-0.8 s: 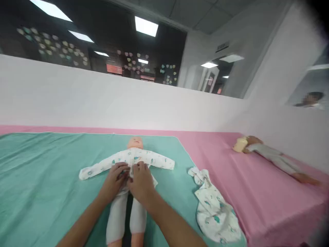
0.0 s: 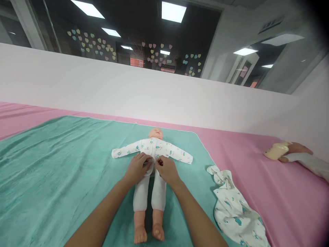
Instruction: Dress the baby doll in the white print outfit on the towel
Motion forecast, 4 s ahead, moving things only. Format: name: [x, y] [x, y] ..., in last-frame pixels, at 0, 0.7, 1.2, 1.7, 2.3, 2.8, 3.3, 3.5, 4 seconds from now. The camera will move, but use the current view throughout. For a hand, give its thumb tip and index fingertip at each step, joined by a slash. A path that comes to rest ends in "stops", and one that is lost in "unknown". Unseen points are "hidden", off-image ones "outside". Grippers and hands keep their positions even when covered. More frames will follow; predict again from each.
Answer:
left hand: [150, 163]/[152, 160] [152, 160]/[153, 161] [153, 157]/[154, 159] [153, 157]/[153, 160] [152, 157]/[154, 159] stops

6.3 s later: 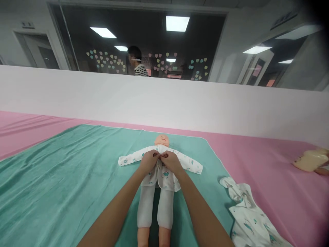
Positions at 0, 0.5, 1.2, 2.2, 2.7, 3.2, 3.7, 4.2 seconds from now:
right hand: [162, 157]/[162, 159] [161, 157]/[162, 159] [162, 155]/[162, 158] [161, 155]/[161, 158] [160, 157]/[160, 159] [162, 157]/[162, 157] [195, 205]/[191, 190] [220, 232]/[213, 219]

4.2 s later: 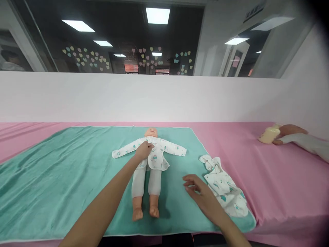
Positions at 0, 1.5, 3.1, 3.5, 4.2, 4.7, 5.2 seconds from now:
white print baby top: [153, 150] [166, 149] [159, 180] stops
white print baby pants: [224, 186] [223, 191] [134, 184] [156, 202] [128, 201] [125, 191] [122, 198]
left hand: [151, 146]/[153, 149] [161, 154]/[164, 150] [46, 118]/[64, 113] [126, 225]/[125, 202] [112, 174]/[125, 160] [127, 179]/[108, 189] [112, 191]/[112, 199]
right hand: [189, 186]/[186, 180] [222, 187]/[228, 190] [130, 244]/[132, 211] [156, 190]/[132, 173] outside outside/[130, 245] outside/[115, 244]

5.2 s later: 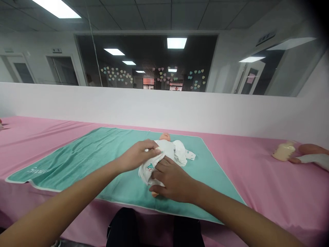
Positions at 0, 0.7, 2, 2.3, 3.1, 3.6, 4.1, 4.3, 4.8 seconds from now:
white print baby pants: [152, 169] [132, 184] [147, 146] [142, 151] [151, 151] [149, 154] [157, 176] [147, 184] [150, 195]
baby doll with white cloth body: [166, 153] [166, 153] [166, 153] [166, 153] [166, 153] [166, 153] [166, 153] [166, 153] [159, 153]
left hand: [160, 149]/[157, 156] [136, 138]/[137, 143] [150, 124]/[151, 124] [153, 128]/[155, 121] [152, 134]/[153, 130] [152, 137]/[151, 134] [155, 155]/[158, 153] [141, 172]/[146, 168] [155, 192]/[158, 179]
right hand: [153, 188]/[154, 182] [150, 156]/[154, 156] [153, 150]/[147, 143] [156, 139]/[150, 137] [156, 142]/[151, 141] [153, 154]/[145, 151] [163, 166]/[149, 181] [151, 182]/[151, 184] [150, 186]/[151, 184]

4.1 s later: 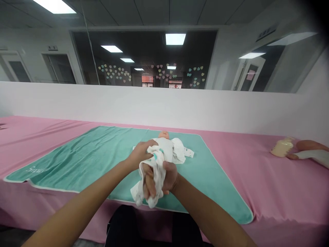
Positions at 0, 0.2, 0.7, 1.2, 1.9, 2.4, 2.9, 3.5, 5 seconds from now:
white print baby pants: [154, 174] [144, 182] [148, 192] [158, 201] [167, 191] [165, 191] [159, 175] [157, 175] [159, 166]
baby doll with white cloth body: [164, 151] [164, 151] [156, 151] [161, 153] [169, 149] [166, 150] [163, 148] [162, 150] [160, 148]
left hand: [152, 153]/[155, 151] [138, 171]/[144, 167] [152, 190]/[156, 177] [163, 191]/[165, 182] [164, 178]/[168, 172] [171, 178]/[174, 167] [164, 161]/[162, 160] [153, 157]/[156, 151] [158, 159]/[160, 157]
right hand: [159, 164]/[146, 179] [148, 180]/[149, 182] [148, 184]/[149, 182] [170, 184]/[170, 188] [174, 181]/[170, 178] [175, 177]/[173, 171] [175, 170]/[172, 165] [178, 168]/[176, 165] [163, 153]/[158, 154]

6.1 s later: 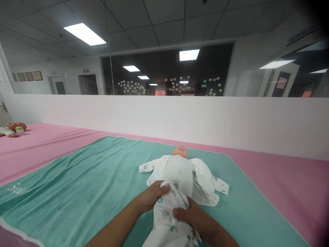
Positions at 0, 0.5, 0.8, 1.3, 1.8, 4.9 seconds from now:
white print baby pants: [170, 218] [171, 216] [171, 217] [174, 213] [172, 216] [180, 218]
left hand: [170, 186]/[174, 195] [169, 187]/[175, 193] [170, 188]/[176, 194] [169, 199]/[177, 190] [172, 207]/[182, 191] [175, 207]/[181, 193]
right hand: [176, 210]/[167, 199] [178, 214]/[163, 197] [177, 211]/[167, 196] [178, 201]/[166, 195] [179, 209]/[168, 193] unknown

